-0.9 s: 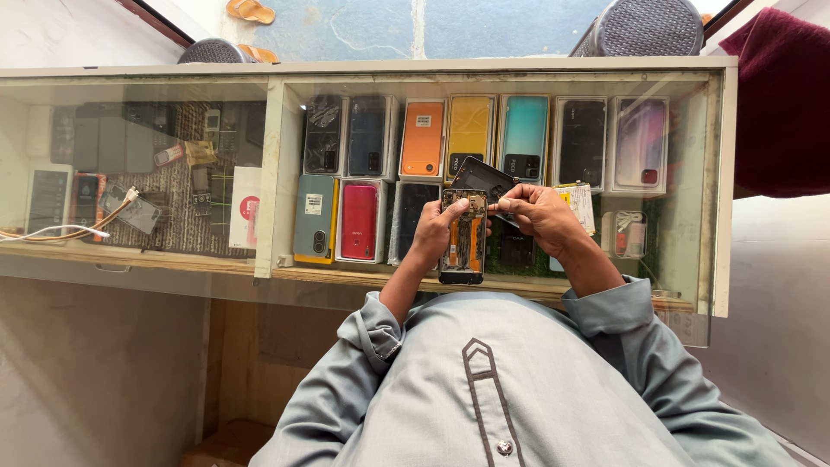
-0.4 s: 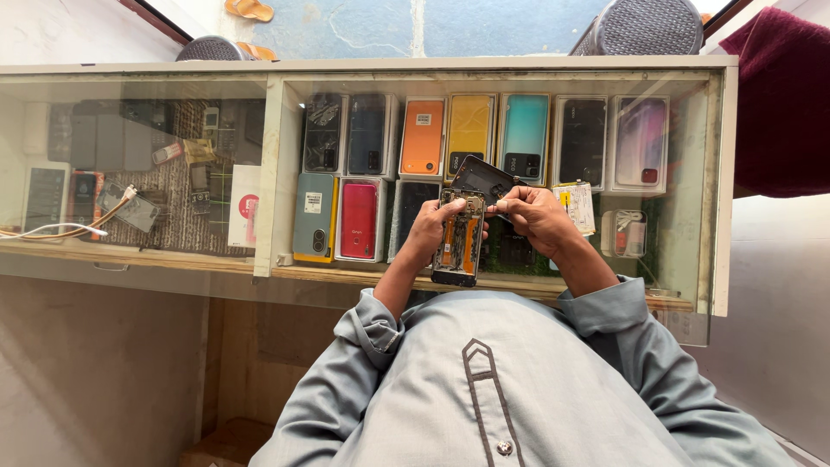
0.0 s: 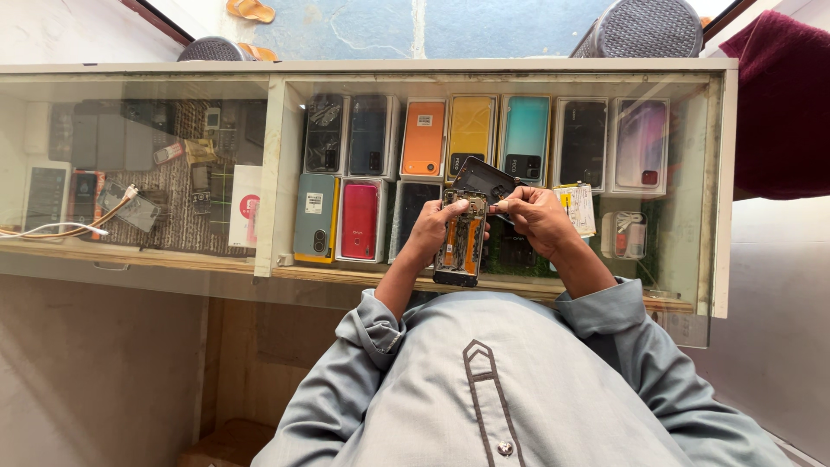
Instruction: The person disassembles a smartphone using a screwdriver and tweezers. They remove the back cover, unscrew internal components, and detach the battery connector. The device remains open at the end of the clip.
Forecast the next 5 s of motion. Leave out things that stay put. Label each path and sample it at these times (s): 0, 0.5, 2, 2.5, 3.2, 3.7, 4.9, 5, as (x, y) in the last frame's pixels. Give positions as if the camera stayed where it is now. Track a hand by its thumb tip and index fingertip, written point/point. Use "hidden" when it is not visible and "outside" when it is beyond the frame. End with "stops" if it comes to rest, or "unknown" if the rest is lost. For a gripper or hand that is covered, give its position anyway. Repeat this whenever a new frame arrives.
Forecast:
opened smartphone with orange flex cables: (459, 239) (434, 235) (460, 236) (461, 252) (464, 250) (465, 249) stops
small phone circuit board: (466, 205) (431, 202) hidden (471, 215) (471, 212) (482, 213) (485, 190) (484, 188)
left hand: (462, 200)/(482, 207) (425, 196)/(446, 203) (458, 207)/(474, 202) (445, 197)/(485, 214) (448, 195)/(487, 207) (456, 197)/(488, 205) (422, 186)/(484, 196) (420, 186)/(483, 196)
right hand: (503, 201)/(509, 203) (512, 191)/(515, 192) (470, 231)/(480, 193) (467, 232)/(477, 202) (467, 225)/(477, 198) (478, 224)/(480, 200) (505, 196)/(500, 184) (504, 195)/(498, 183)

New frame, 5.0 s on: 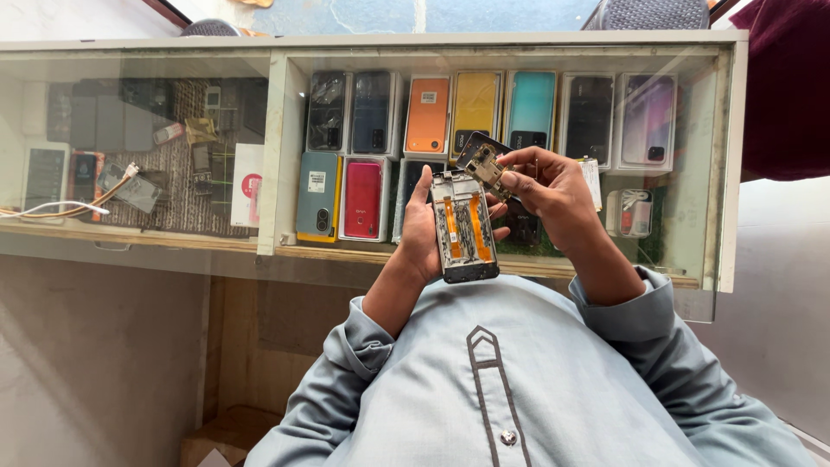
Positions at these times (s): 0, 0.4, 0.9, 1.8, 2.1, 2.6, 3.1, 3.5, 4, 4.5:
opened smartphone with orange flex cables: (464, 227) (465, 231) (461, 224) (483, 256) (458, 234) (435, 233) (432, 223) (439, 221) (448, 229) (451, 231)
small phone circuit board: (486, 170) (466, 180) (454, 174) (448, 278) (441, 267) (432, 270) (427, 260) (429, 258) (435, 262) (438, 262)
green-handled screwdriver: (580, 223) (580, 223) (580, 223) (580, 223) (580, 223) (580, 223) (538, 210) (507, 200) (498, 204) (496, 205)
left hand: (421, 169)/(485, 179) (426, 167)/(491, 176) (406, 168)/(478, 167) (421, 184)/(522, 213) (407, 179)/(489, 180) (400, 182)/(440, 178) (411, 164)/(465, 168) (426, 165)/(480, 178) (443, 177)/(485, 195) (449, 181)/(489, 199)
right hand: (507, 176)/(501, 165) (481, 184)/(476, 165) (499, 169)/(495, 158) (526, 213)/(517, 218) (589, 182)/(588, 172) (614, 190)/(623, 178) (557, 213)/(565, 218) (521, 217)/(525, 205) (505, 211)/(513, 206) (505, 210)/(513, 208)

